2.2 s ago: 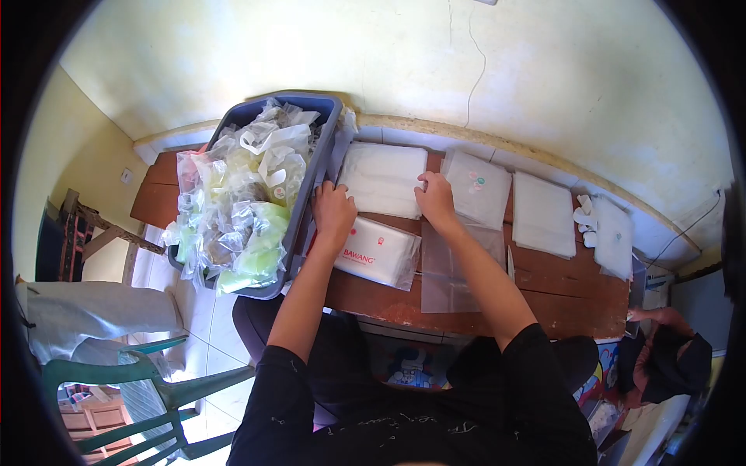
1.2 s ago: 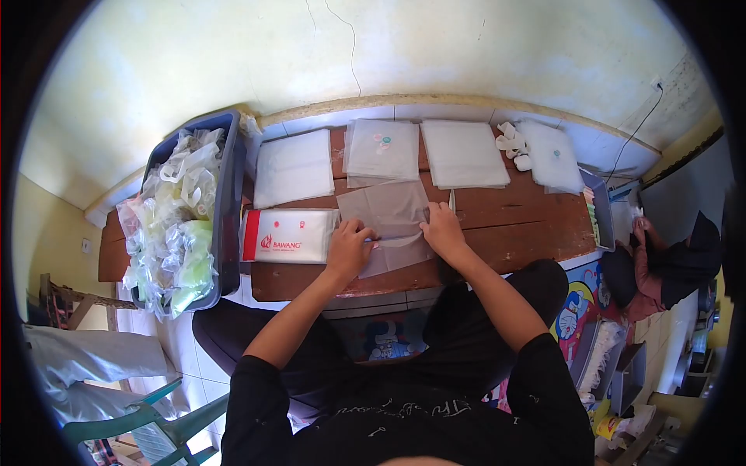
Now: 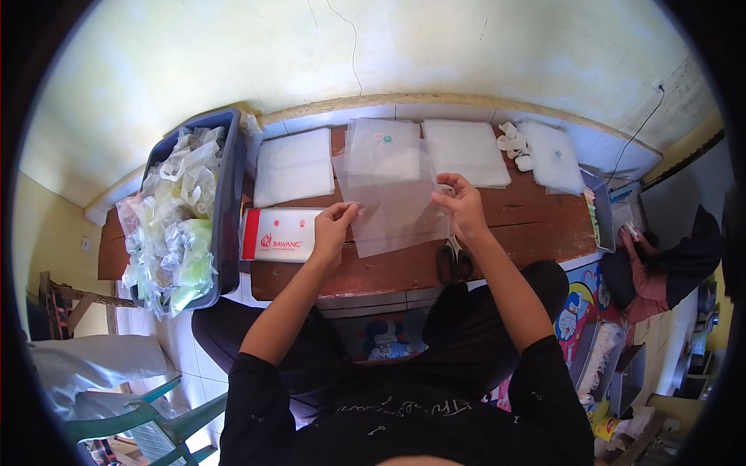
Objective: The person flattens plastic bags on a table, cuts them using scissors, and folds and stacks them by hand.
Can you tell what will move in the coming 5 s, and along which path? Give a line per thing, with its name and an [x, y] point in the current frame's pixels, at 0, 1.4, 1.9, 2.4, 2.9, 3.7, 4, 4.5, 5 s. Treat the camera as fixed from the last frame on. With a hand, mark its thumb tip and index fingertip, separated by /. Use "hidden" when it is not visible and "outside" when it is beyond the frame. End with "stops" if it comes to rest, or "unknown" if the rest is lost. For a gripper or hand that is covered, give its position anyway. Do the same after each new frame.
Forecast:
clear plastic sheet: [390, 200] [387, 210] [454, 188] [468, 159] [466, 157] stops
left hand: [354, 205]/[359, 206] [339, 185]/[352, 183] [412, 168]/[417, 164] [437, 157]/[436, 151] [437, 161]/[429, 147] [432, 161]/[428, 147] [428, 160]/[421, 151] [359, 210]/[356, 205] [315, 244]/[310, 228]
right hand: [434, 195]/[437, 177] [430, 207]/[429, 204] [494, 181]/[492, 174] [499, 158]/[498, 153] [499, 168]/[501, 159] [505, 166]/[506, 162] [495, 160]/[496, 157] [411, 201]/[412, 199] [345, 237]/[344, 235]

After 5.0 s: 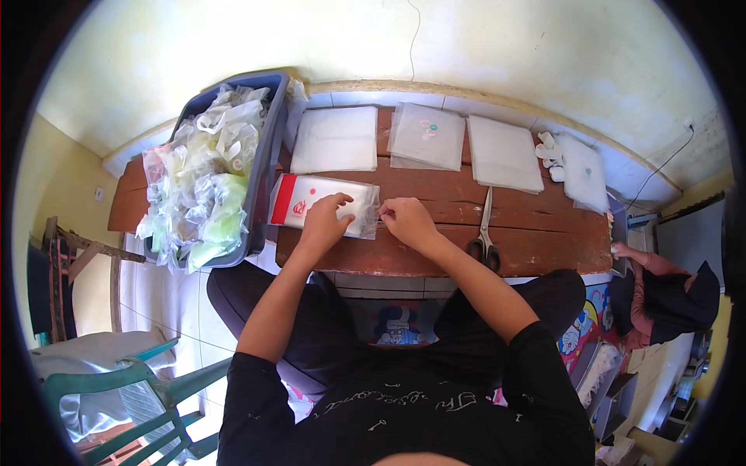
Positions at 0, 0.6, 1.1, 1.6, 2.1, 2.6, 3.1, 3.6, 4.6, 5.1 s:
left hand: [353, 217]/[349, 201] [353, 244]/[356, 199] [354, 243]/[357, 197] [368, 234]/[368, 190] [371, 225]/[370, 193] [375, 224]/[370, 195] [375, 226]/[370, 196] stops
right hand: [385, 214]/[384, 212] [372, 219]/[360, 213] [365, 214]/[365, 216] [367, 216]/[364, 211] [387, 210]/[385, 206] [388, 207]/[390, 205] [379, 206]/[382, 203] [375, 203]/[371, 206] [373, 201]/[364, 202] [389, 198]/[381, 200]

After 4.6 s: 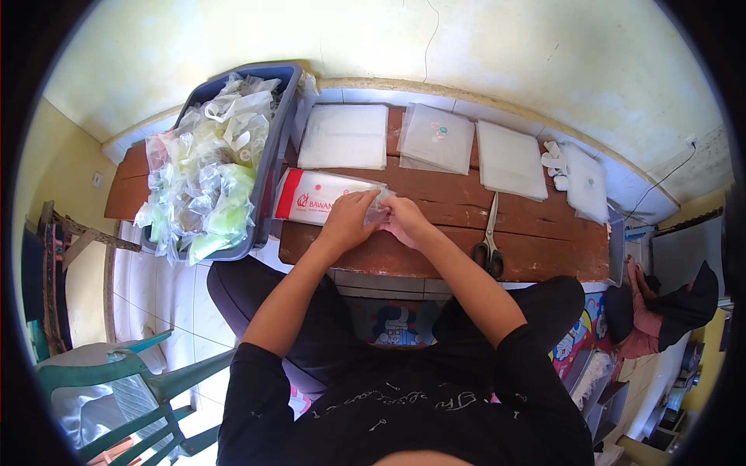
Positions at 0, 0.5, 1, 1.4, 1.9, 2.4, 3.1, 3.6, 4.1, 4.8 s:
clear plastic bag: [380, 207] [389, 206] [394, 207] [405, 206] [421, 205] [448, 196] [478, 193] [472, 200] [466, 202] [455, 211]
right hand: [383, 200]/[374, 201] [398, 198]/[390, 199] [407, 200]/[409, 205] [433, 200]/[438, 208] [457, 194]/[450, 199] [500, 182]/[476, 176] [543, 185]/[525, 168] [532, 188]/[511, 171] [527, 190]/[502, 170] [522, 190]/[495, 173]

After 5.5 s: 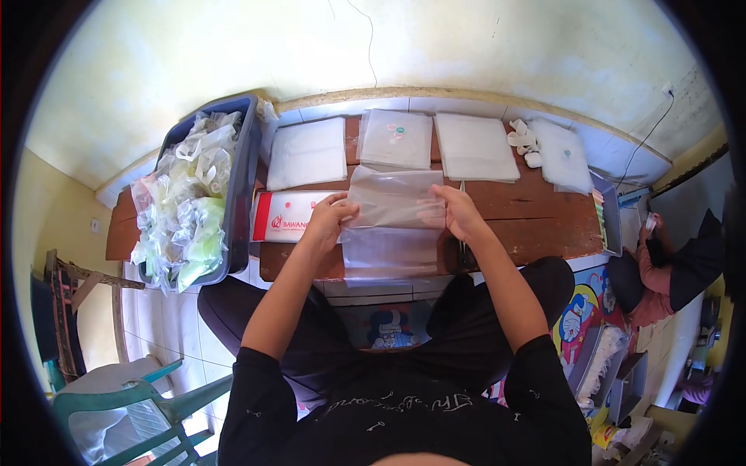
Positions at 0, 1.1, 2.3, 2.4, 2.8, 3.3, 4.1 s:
clear plastic bag: [394, 221] [379, 233] [390, 226] [385, 222] [385, 242] [400, 223] [386, 218]
left hand: [356, 204]/[351, 193] [306, 184]/[297, 182] [357, 214]/[352, 189] [355, 210]/[355, 183] [366, 223]/[384, 200] [361, 201]/[363, 195] [349, 186]/[354, 191]
right hand: [437, 189]/[430, 193] [452, 191]/[449, 178] [451, 213]/[443, 207] [445, 209]/[439, 196] [409, 222]/[404, 195] [425, 200]/[429, 186] [427, 203]/[430, 187]

